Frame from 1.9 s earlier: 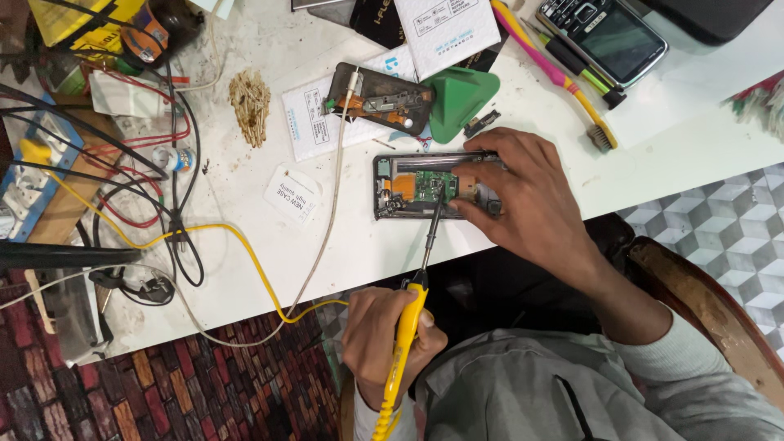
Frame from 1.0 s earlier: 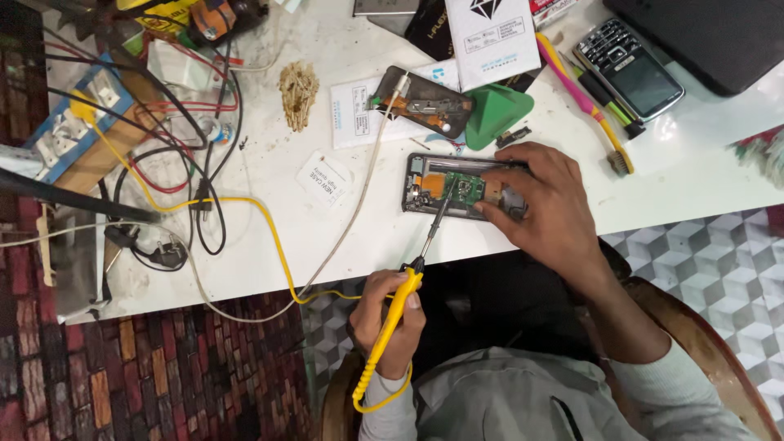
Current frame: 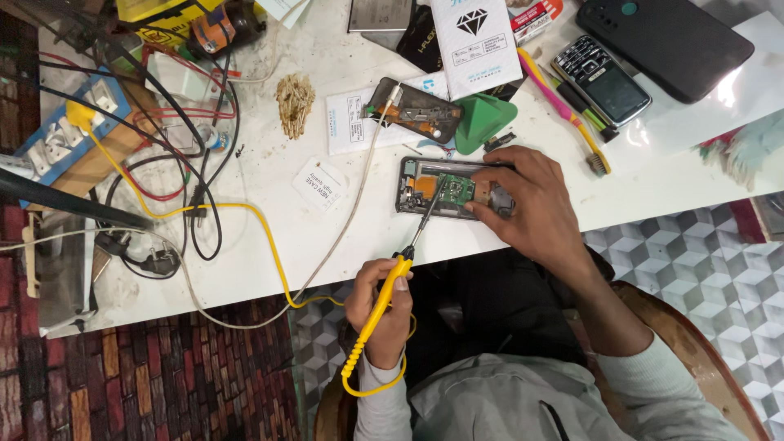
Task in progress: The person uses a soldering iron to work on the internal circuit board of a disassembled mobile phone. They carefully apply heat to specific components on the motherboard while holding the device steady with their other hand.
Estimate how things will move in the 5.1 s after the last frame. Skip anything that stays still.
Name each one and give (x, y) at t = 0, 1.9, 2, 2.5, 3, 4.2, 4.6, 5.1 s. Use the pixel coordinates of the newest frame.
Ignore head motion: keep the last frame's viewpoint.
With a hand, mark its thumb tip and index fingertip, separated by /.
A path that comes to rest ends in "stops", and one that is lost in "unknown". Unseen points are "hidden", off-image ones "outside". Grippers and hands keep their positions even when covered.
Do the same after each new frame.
yellow soldering iron: (394, 276) (421, 273) (425, 273) (428, 274) (429, 274) (429, 273) (426, 271) (386, 263)
left hand: (399, 276)/(392, 260) (425, 271)/(415, 255) (427, 272)/(416, 256) (431, 274)/(421, 258) (431, 273)/(423, 256) (433, 274)/(422, 255) (428, 273)/(419, 255) (386, 263)/(384, 245)

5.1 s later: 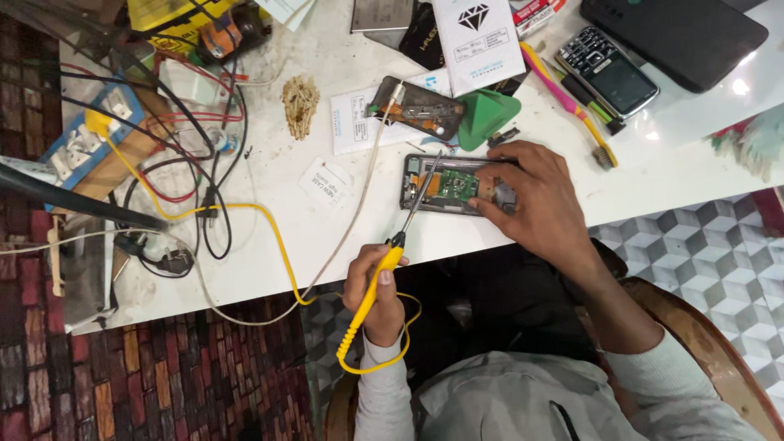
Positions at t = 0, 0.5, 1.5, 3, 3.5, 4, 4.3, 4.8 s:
yellow soldering iron: (386, 265) (387, 257) (380, 246) (377, 267) (375, 270) (374, 265) (372, 261) (369, 258)
left hand: (386, 265)/(384, 247) (387, 262)/(386, 242) (392, 249)/(378, 234) (378, 267)/(369, 257) (374, 269)/(369, 260) (371, 268)/(367, 254) (370, 263)/(367, 251) (370, 259)/(365, 248)
right hand: (476, 205)/(485, 178) (473, 204)/(480, 176) (487, 204)/(487, 173) (494, 195)/(491, 167) (493, 198)/(487, 171) (486, 201)/(488, 172) stops

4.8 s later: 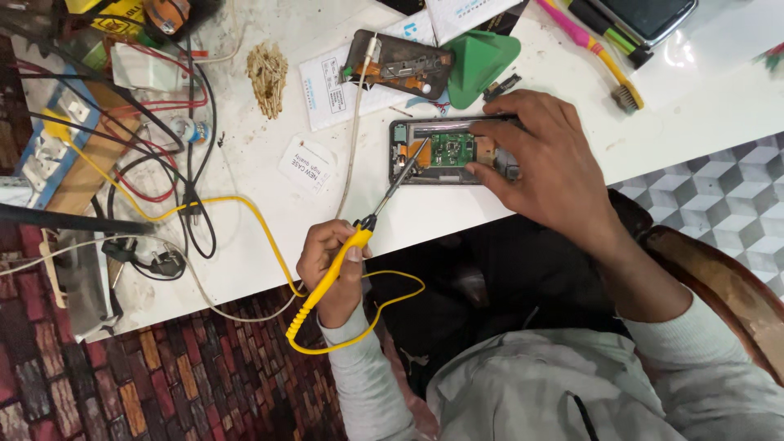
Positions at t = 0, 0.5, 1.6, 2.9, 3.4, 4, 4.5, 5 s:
small green circuit board: (452, 149) (456, 154) (488, 223) (496, 280) (501, 271) (498, 268) stops
right hand: (476, 171)/(480, 131) (482, 173)/(485, 142) (524, 232)/(529, 259) (540, 292)/(539, 308) (540, 289)/(553, 305) (539, 284)/(550, 298) (533, 282)/(546, 305) (534, 278)/(553, 303)

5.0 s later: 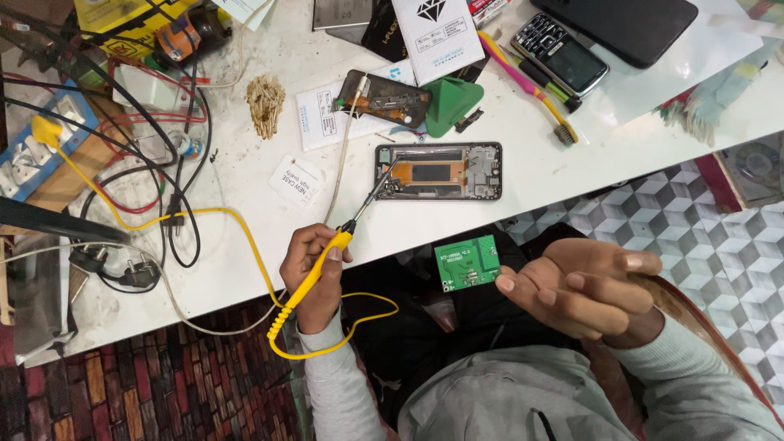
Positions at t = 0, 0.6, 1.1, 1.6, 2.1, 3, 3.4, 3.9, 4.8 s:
yellow soldering iron: (337, 244) (339, 242) (335, 244) (333, 244) (332, 243) (333, 243) (334, 243) (335, 243) (241, 229)
small green circuit board: (467, 262) (467, 179) (432, 170) (425, 168) (424, 169) (421, 172) (422, 170) (426, 170) (428, 175)
left hand: (336, 244)/(332, 233) (337, 243)/(333, 232) (334, 245)/(330, 233) (334, 246)/(328, 233) (332, 244)/(328, 233) (333, 246)/(329, 232) (334, 245)/(328, 233) (334, 245)/(330, 233) (248, 230)/(240, 213)
right hand: (499, 273)/(516, 291) (496, 191)/(502, 183) (458, 168)/(455, 168) (453, 160)/(452, 154) (450, 163)/(446, 150) (447, 188)/(444, 159) (442, 189)/(444, 157) (452, 187)/(444, 154) (459, 138)/(456, 128)

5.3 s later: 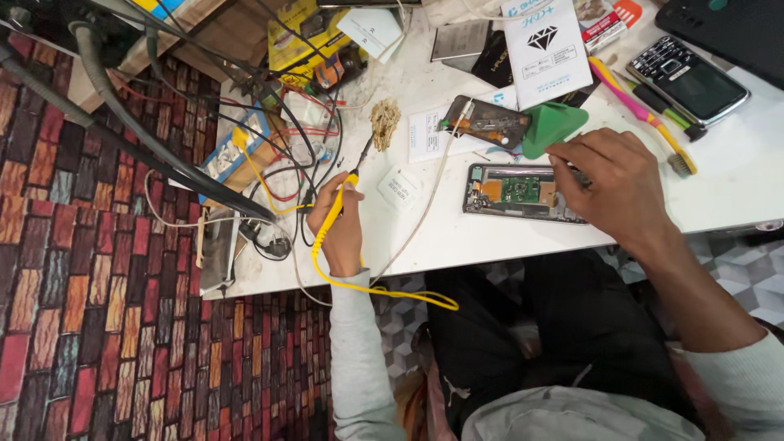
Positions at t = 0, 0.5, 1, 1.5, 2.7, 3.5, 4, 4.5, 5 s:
yellow soldering iron: (344, 191) (349, 180) (351, 178) (351, 193) (445, 263) (434, 258) stops
left hand: (349, 186)/(346, 175) (353, 178)/(351, 166) (355, 174)/(353, 164) (351, 192)/(350, 179) (445, 263)/(444, 251) (433, 258)/(434, 249) (434, 257)/(436, 248) (435, 258)/(437, 248) (438, 261)/(443, 243)

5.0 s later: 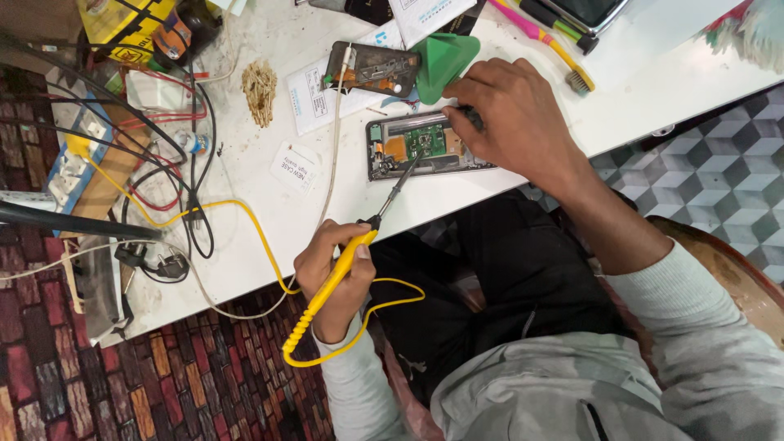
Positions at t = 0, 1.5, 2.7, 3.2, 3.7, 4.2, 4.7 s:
left hand: (356, 248)/(357, 227) (357, 237)/(359, 213) (357, 235)/(361, 210) (357, 239)/(362, 213) stops

